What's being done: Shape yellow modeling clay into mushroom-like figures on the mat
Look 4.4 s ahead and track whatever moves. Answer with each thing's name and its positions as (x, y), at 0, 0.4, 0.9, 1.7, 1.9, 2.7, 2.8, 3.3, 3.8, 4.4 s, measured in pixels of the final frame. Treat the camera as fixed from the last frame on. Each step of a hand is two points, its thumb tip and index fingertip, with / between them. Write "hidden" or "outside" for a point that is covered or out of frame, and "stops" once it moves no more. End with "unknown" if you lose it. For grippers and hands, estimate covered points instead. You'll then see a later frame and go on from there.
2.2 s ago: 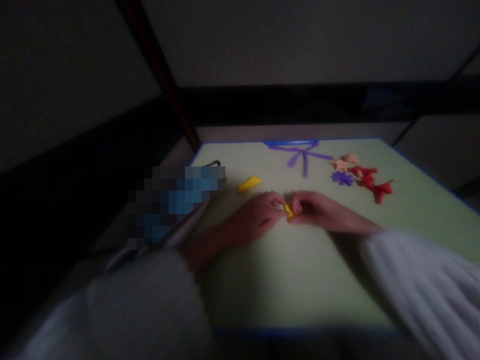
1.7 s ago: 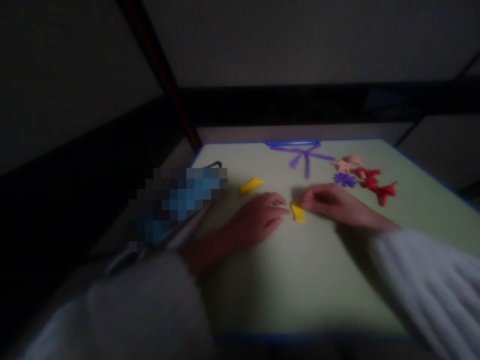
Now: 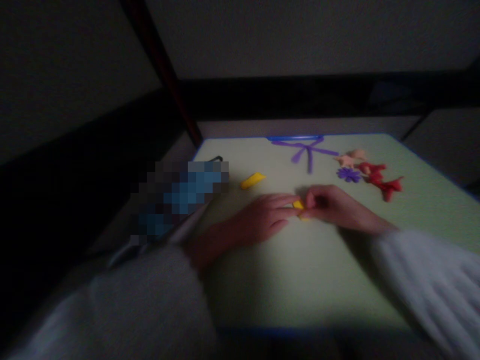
flat yellow clay strip: (299, 207) (297, 208) (293, 204) (290, 210) (289, 212) (289, 212) (289, 212) (286, 208) (290, 201) (292, 202)
left hand: (287, 224)/(305, 217) (285, 216)/(293, 194) (287, 200)/(287, 198) (305, 259)/(303, 213) (296, 227)/(292, 188) (288, 225)/(299, 190) (286, 224)/(298, 187) (290, 219)/(299, 193) (290, 208)/(295, 197) (295, 207)/(299, 198)
right hand: (298, 215)/(314, 212) (301, 216)/(312, 217) (298, 208)/(308, 220) (304, 206)/(309, 212) (306, 200)/(311, 208) (306, 202)/(308, 210) (305, 203)/(308, 209) (288, 219)/(294, 213) (295, 202)/(301, 197) (293, 202)/(302, 187)

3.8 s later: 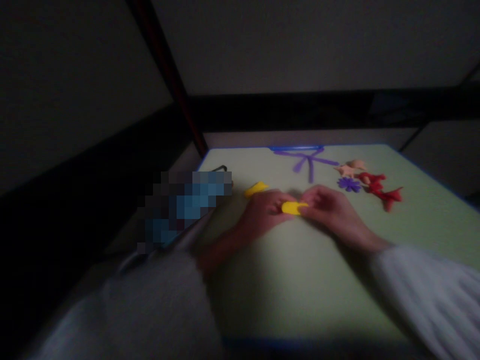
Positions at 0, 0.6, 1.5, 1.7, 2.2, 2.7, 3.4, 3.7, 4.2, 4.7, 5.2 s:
flat yellow clay strip: (293, 208) (295, 209) (297, 204) (296, 203) (295, 203) (295, 208) (296, 209) (296, 210) (295, 209) (293, 211) (291, 217)
left hand: (293, 216)/(297, 204) (297, 214)/(301, 205) (293, 206)/(293, 206) (295, 207)/(295, 200) (294, 207)/(295, 199) (293, 208)/(294, 205) (291, 207)/(291, 210) (292, 208)/(290, 211) (290, 205)/(290, 207) (290, 200)/(292, 204) (289, 206)/(289, 211)
right hand: (298, 209)/(304, 204) (296, 209)/(305, 195) (298, 207)/(306, 195) (298, 207)/(308, 194) (300, 206)/(304, 200) (298, 207)/(298, 210) (298, 208)/(293, 205) (298, 208)/(294, 210) (298, 207)/(298, 207) (290, 216)/(296, 216) (289, 218)/(299, 223)

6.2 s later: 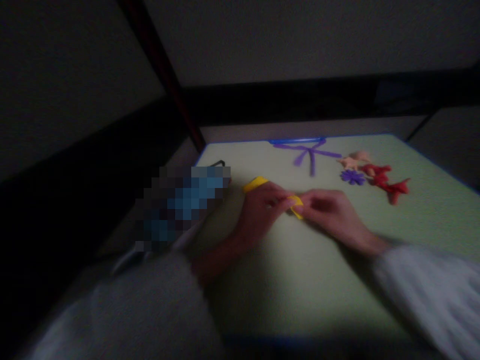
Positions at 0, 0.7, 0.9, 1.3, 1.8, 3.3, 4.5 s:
left hand: (294, 201)/(296, 202) (290, 197)/(295, 202) (292, 199)/(296, 208) (291, 197)/(294, 202) (294, 200)/(291, 207) (289, 197)/(291, 202) (288, 214)/(289, 208)
right hand: (289, 211)/(297, 213) (287, 211)/(296, 212) (287, 212)/(296, 213) (285, 212)/(294, 214) (285, 212)/(294, 213) (288, 209)/(293, 206) (302, 210)/(298, 207)

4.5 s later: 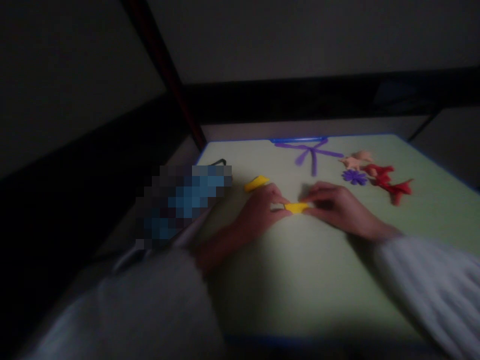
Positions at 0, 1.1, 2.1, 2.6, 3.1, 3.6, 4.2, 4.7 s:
flat yellow clay strip: (296, 207) hidden (298, 208) (293, 209) (283, 208) (283, 209) (282, 210) (292, 208)
left hand: (290, 213)/(290, 207) (305, 247)/(317, 210) (290, 206)/(290, 177) (292, 206)/(292, 177) (284, 192)/(285, 172) stops
right hand: (304, 209)/(300, 206) (321, 207)/(308, 193) (305, 235)/(293, 195) (296, 242)/(285, 198) (282, 249)/(275, 199) (281, 249)/(275, 200) (286, 247)/(281, 198) (291, 241)/(288, 196)

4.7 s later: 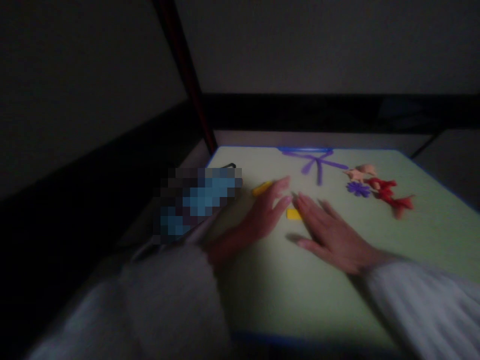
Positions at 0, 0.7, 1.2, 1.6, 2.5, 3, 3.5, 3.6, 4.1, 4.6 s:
flat yellow clay strip: (294, 214) (294, 214) (294, 214) (294, 214) (302, 215) (302, 208) (303, 214) (303, 214) (302, 219) (306, 224)
left hand: (290, 198)/(292, 181) (288, 203)/(291, 199) (287, 202)/(289, 210) (288, 203)/(291, 209) (291, 212)/(295, 212) (301, 218)/(298, 213) (301, 215)/(301, 219) (302, 216)/(302, 221) (304, 217)/(304, 221) (308, 222)/(305, 210)
right hand: (295, 246)/(294, 202) (313, 206)/(305, 204) (311, 206)/(309, 212) (309, 209)/(309, 211) (306, 212)/(306, 200) (309, 205)/(313, 203) (309, 207)/(305, 203) (308, 208)/(304, 205) (304, 211)/(303, 214) (301, 209)/(302, 214)

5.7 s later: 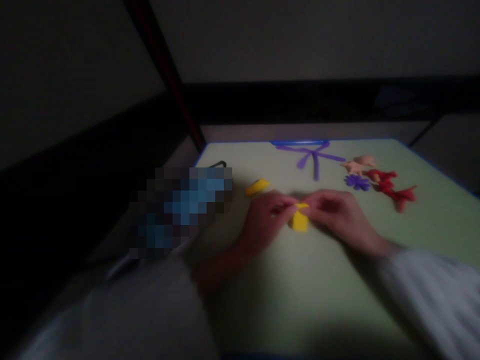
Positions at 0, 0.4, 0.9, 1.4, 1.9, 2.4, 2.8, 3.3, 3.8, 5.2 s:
left hand: (299, 209)/(302, 209) (298, 210)/(300, 211) (297, 212)/(298, 215) (295, 210)/(297, 213) (297, 211)/(298, 211) (298, 211)/(298, 210) (302, 220)/(299, 211) (297, 210)/(295, 210) (292, 217)/(294, 216) (290, 224)/(290, 216)
right hand: (299, 213)/(305, 211) (299, 212)/(302, 210) (299, 214)/(302, 213) (300, 212)/(302, 214) (301, 212)/(301, 213) (302, 209)/(303, 213) (302, 206)/(304, 206) (303, 207)/(303, 208) (312, 224)/(304, 217) (301, 225)/(295, 219)

